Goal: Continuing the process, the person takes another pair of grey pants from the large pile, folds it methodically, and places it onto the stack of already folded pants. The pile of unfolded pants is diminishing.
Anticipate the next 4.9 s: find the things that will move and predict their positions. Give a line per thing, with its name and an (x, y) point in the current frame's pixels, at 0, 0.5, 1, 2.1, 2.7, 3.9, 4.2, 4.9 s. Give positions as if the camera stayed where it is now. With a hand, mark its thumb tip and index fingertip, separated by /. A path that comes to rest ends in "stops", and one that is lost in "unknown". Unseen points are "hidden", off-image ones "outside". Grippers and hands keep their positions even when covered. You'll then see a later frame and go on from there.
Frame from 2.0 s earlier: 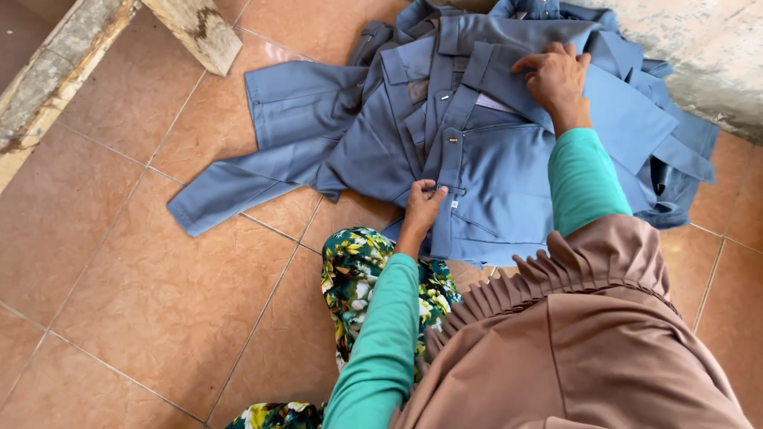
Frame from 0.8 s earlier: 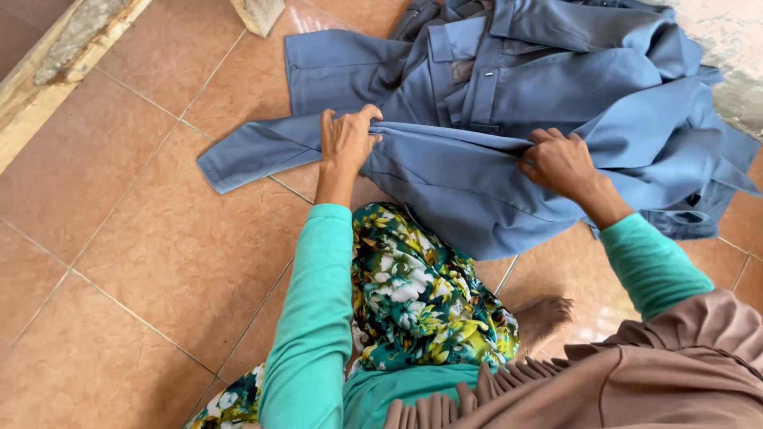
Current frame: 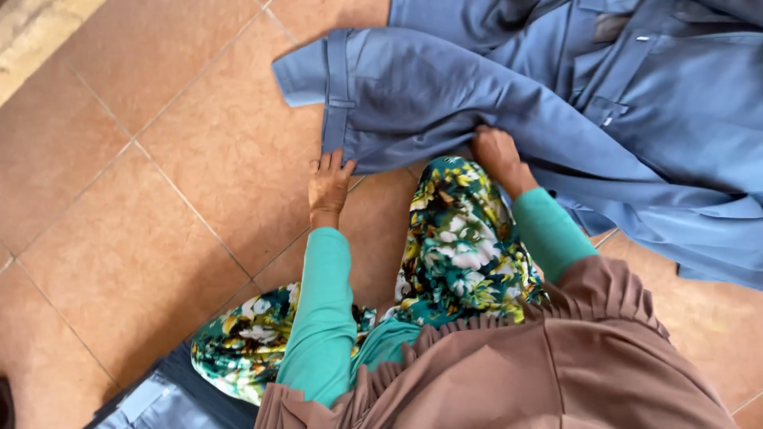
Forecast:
grey-blue pants: (507, 107) (394, 116) (335, 158) (272, 213) (279, 205) (226, 206) (238, 218) (207, 222)
left hand: (348, 160)/(346, 170) (271, 210)/(269, 216) (282, 228)/(289, 246) (188, 287)/(207, 292) (264, 226)/(288, 225) (151, 264)/(187, 254) (201, 274)/(235, 279) (196, 255)/(226, 262)
right hand: (474, 143)/(478, 142) (369, 141)/(368, 132) (313, 204)/(317, 205) (317, 227)/(323, 229) (324, 219)/(330, 221) (338, 185)/(347, 188) (332, 214)/(343, 219) (331, 220)/(318, 220)

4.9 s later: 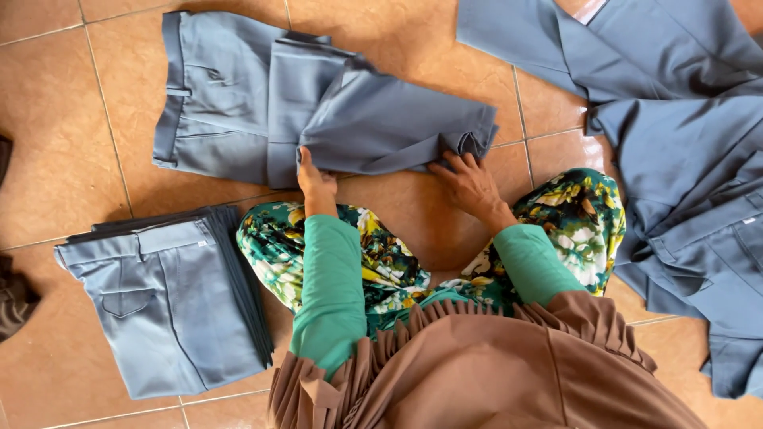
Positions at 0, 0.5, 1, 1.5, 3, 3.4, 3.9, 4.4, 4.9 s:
grey-blue pants: (328, 110) (325, 113) (330, 113) (330, 114) (360, 119) (328, 126) (329, 130) (322, 127) (313, 120)
left hand: (300, 135)/(308, 158) (339, 145)/(337, 153) (343, 148)/(341, 151) (337, 145)/(339, 153) (359, 69)/(351, 65) (297, 86)/(300, 71) (333, 81)/(327, 75) (442, 135)/(443, 112) (385, 95)/(372, 67)
right hand: (447, 176)/(435, 168) (502, 116)/(511, 117) (494, 115)/(484, 134) (473, 149)/(490, 144) (533, 124)/(549, 118) (506, 109)/(519, 102) (498, 124)/(510, 126) (443, 114)/(452, 89) (477, 114)/(493, 92)

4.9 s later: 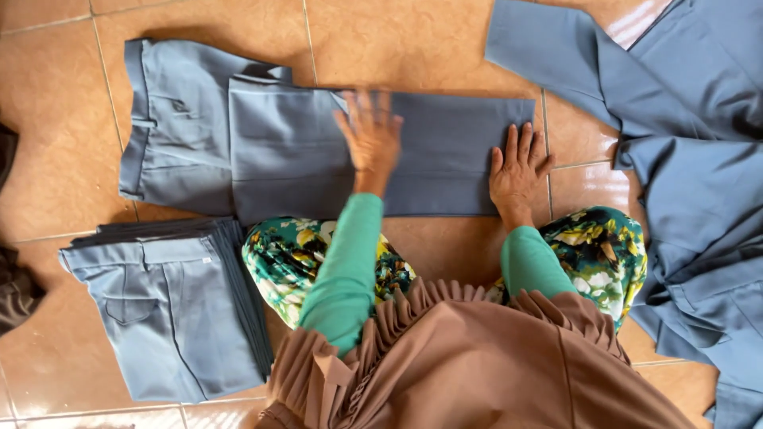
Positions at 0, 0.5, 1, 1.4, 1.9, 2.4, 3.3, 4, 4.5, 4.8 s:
grey-blue pants: (324, 143) (316, 149) (321, 154) (324, 152) (425, 167) (360, 158) (348, 148) (342, 151) (414, 163) (485, 163)
left hand: (401, 121)/(389, 92) (396, 160)/(376, 138) (398, 182)/(377, 163) (386, 180)/(366, 165) (508, 196)/(497, 167) (385, 161)/(404, 158) (416, 186)/(411, 160) (388, 177)/(379, 153) (434, 189)/(424, 167) (517, 196)/(514, 175)
right hand: (496, 150)/(514, 127) (493, 150)/(512, 127) (497, 177)/(513, 155) (498, 176)/(517, 160) (664, 194)/(680, 138) (423, 182)/(436, 134) (418, 182)/(424, 156) (502, 174)/(519, 160) (572, 200)/(575, 157) (565, 186)/(582, 143)

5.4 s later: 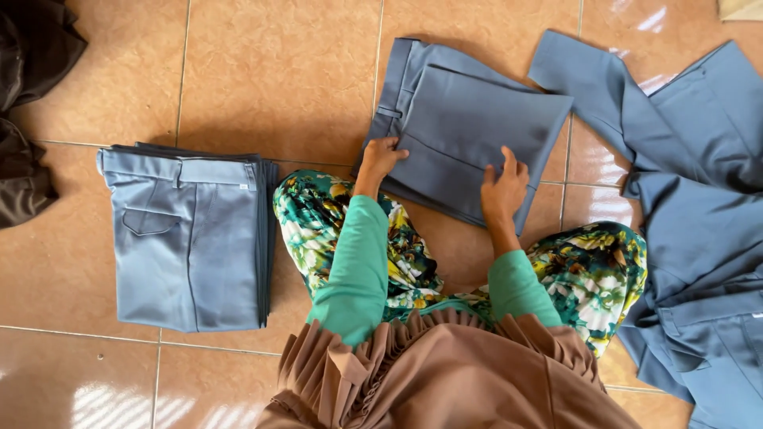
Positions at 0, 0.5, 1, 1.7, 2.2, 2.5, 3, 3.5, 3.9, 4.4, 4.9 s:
grey-blue pants: (467, 131) (461, 130) (469, 128) (469, 137) (421, 134) (442, 112) (454, 120) (443, 154) (260, 148) (190, 234) (185, 233)
left hand: (408, 151)/(399, 140) (374, 169)/(367, 145) (441, 167)/(441, 141) (414, 168)/(379, 144) (394, 135)/(363, 129) (453, 85)/(433, 56) (453, 173)/(442, 179) (422, 183)/(401, 162) (206, 226)/(196, 205) (213, 314)/(182, 319) (210, 299)/(150, 321)
right hand: (490, 167)/(503, 149) (507, 177)/(514, 156) (476, 172)/(485, 148) (484, 201)/(511, 165) (463, 215)/(457, 180) (461, 195)/(459, 186) (477, 183)/(469, 179) (516, 129)/(519, 125) (340, 54)/(352, 26) (240, 180)/(245, 145) (253, 169)/(250, 135)

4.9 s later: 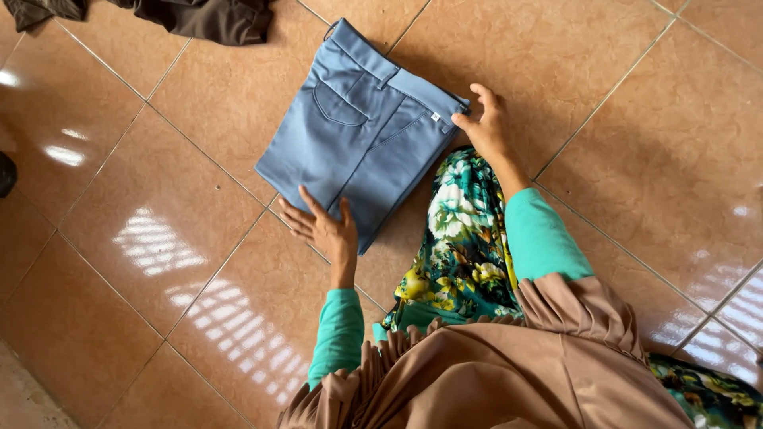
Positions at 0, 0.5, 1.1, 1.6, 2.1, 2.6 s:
left hand: (349, 200)/(300, 187) (406, 148)/(377, 121) (546, 149)/(542, 108) (635, 208)/(647, 166) (732, 316)/(762, 288) outside
right hand: (454, 116)/(473, 86) (418, 132)/(424, 95) (567, 145)/(594, 119) (662, 207)/(706, 196) outside outside

